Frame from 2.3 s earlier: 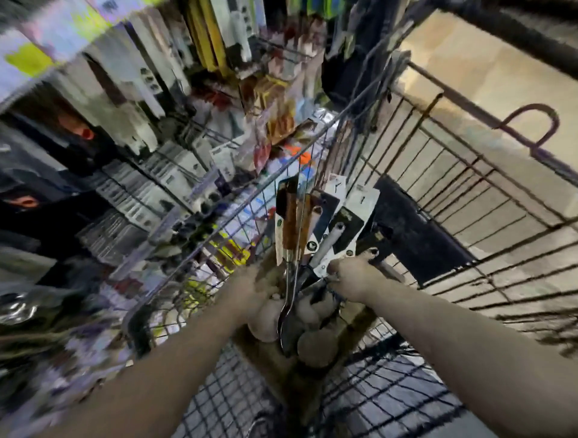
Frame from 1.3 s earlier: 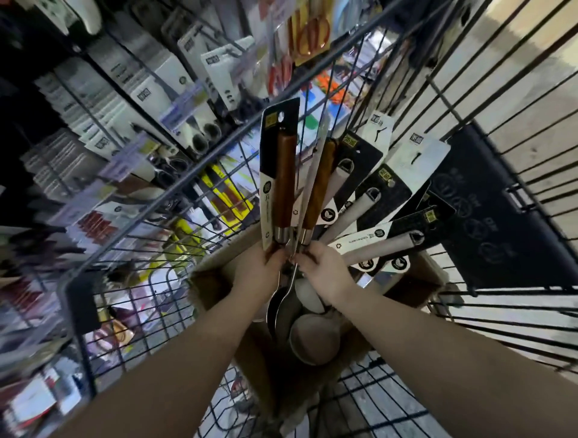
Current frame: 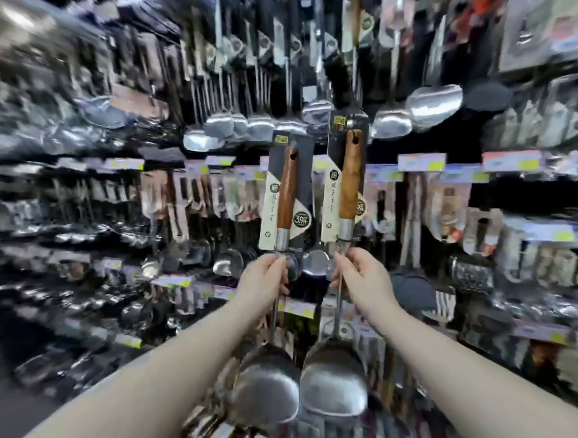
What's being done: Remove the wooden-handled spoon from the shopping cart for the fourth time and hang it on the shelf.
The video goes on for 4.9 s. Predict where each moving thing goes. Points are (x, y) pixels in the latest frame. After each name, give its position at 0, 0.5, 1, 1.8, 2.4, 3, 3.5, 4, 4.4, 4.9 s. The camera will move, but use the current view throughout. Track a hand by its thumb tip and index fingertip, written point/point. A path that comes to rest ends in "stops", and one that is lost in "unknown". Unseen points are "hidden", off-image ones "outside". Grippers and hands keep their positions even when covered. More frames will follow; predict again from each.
wooden-handled steel spatula spoon: (342, 271) (141, 216) (141, 147) (160, 100) (167, 91) (184, 101) (189, 104) stops
wooden-handled steel spatula spoon: (278, 280) (48, 234) (90, 158) (125, 118) (137, 118) (145, 113) (158, 104) (164, 99) stops
left hand: (284, 256)/(291, 271) (49, 208)/(65, 223) (88, 137)/(100, 150) (120, 90)/(128, 101) (133, 91)/(139, 100) (139, 84)/(147, 93) (152, 75)/(160, 84) (161, 87)/(165, 90) (162, 87)/(165, 91) (165, 90)/(171, 95)
right hand: (333, 256)/(335, 270) (134, 197)/(129, 209) (131, 126)/(134, 139) (148, 66)/(150, 79) (155, 62)/(157, 71) (176, 81)/(181, 87) (144, 69)/(148, 72) (154, 57)/(160, 57) (151, 56)/(152, 59) (153, 61)/(154, 64)

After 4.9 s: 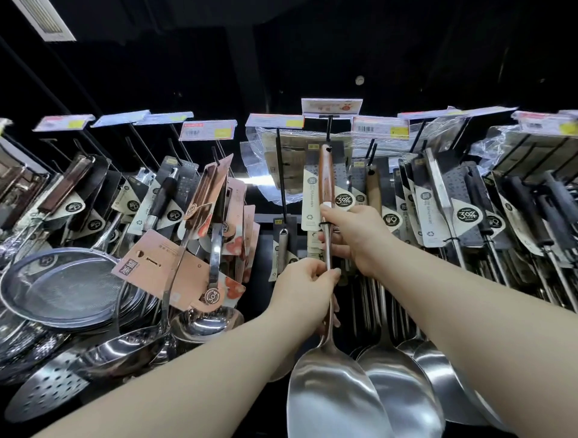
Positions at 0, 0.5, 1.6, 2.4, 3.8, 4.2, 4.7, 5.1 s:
wooden-handled steel spatula spoon: (329, 284) (335, 283) (337, 276) (324, 293) (316, 293) hidden hidden hidden
left hand: (338, 264)/(336, 278) (345, 251)/(345, 266) (344, 239)/(346, 258) (327, 290)/(325, 303) outside unknown
right hand: (319, 207)/(319, 213) (324, 195)/(322, 201) (323, 195)/(324, 203) (314, 242)/(323, 248) unknown

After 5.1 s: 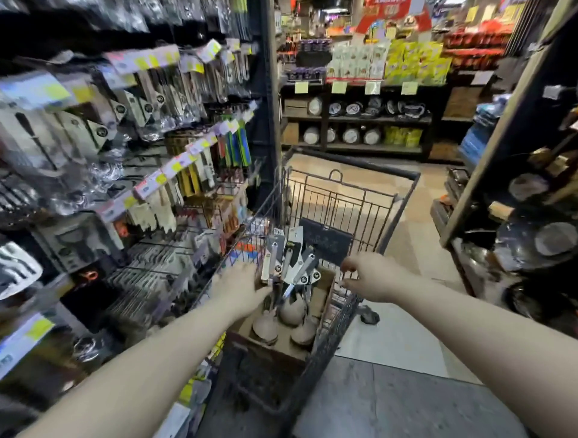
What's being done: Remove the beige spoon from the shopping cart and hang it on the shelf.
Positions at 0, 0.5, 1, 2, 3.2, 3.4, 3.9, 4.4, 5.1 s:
beige ladle spoon: hidden hidden (308, 274) (310, 291) (297, 232) (291, 231) (261, 212) (122, 322) hidden
beige ladle spoon: (289, 290) (289, 290) (289, 290) (281, 289) (249, 239) (241, 242) (202, 259) outside hidden
left hand: (272, 284)/(255, 268) (264, 291)/(255, 285) (288, 284)/(285, 290) (279, 294)/(280, 291) (248, 244)/(253, 239) (240, 245)/(244, 240) (203, 266)/(210, 261) outside unknown
right hand: (339, 278)/(340, 268) (323, 276)/(320, 279) (310, 287)/(315, 293) (306, 296)/(308, 303) (296, 229)/(296, 234) (290, 228)/(293, 234) (261, 210)/(259, 211) (93, 305)/(135, 326) unknown

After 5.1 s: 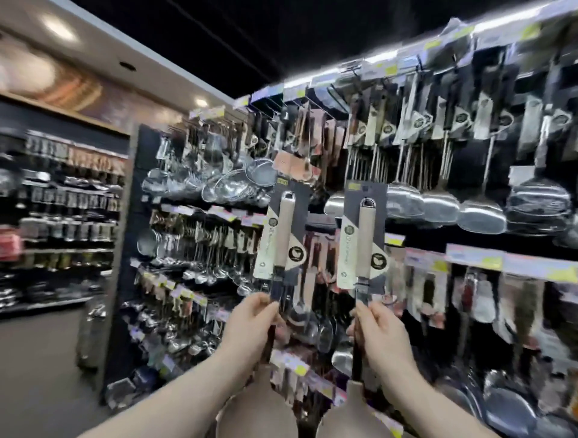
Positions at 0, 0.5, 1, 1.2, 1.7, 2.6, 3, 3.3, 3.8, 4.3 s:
beige ladle spoon: (360, 321) (307, 221) (304, 167) (304, 159) (306, 147) (326, 159) (338, 164) (316, 169) stops
beige ladle spoon: (273, 312) (261, 215) (254, 176) (255, 172) (263, 166) (269, 165) (274, 165) (278, 169) (294, 165) (298, 152)
left hand: (275, 305)/(280, 311) (262, 218)/(264, 220) (261, 173)/(262, 176) (265, 166)/(265, 168) (274, 157)/(275, 160) (279, 156)/(279, 159) (282, 155)/(284, 158) (289, 159)/(289, 162) (306, 150)/(311, 157) (305, 147)/(307, 147)
right hand: (354, 301)/(355, 327) (303, 206)/(305, 223) (304, 152)/(301, 163) (306, 143)/(302, 155) (307, 129)/(303, 137) (328, 149)/(323, 155) (337, 159)/(340, 162) (312, 147)/(310, 156) (304, 141)/(305, 145) (309, 126)/(313, 128)

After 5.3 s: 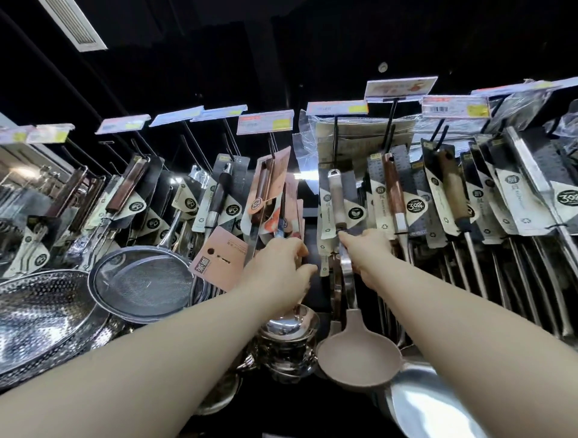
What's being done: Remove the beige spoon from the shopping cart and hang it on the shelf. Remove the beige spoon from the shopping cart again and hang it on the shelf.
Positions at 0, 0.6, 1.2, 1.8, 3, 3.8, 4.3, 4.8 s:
beige ladle spoon: (348, 269) (337, 279) (318, 274) hidden hidden hidden hidden hidden
left hand: (317, 260)/(309, 253) (306, 273)/(294, 260) outside/(414, 370) unknown
right hand: (338, 230)/(343, 240) (325, 257)/(336, 260) outside/(566, 385) unknown

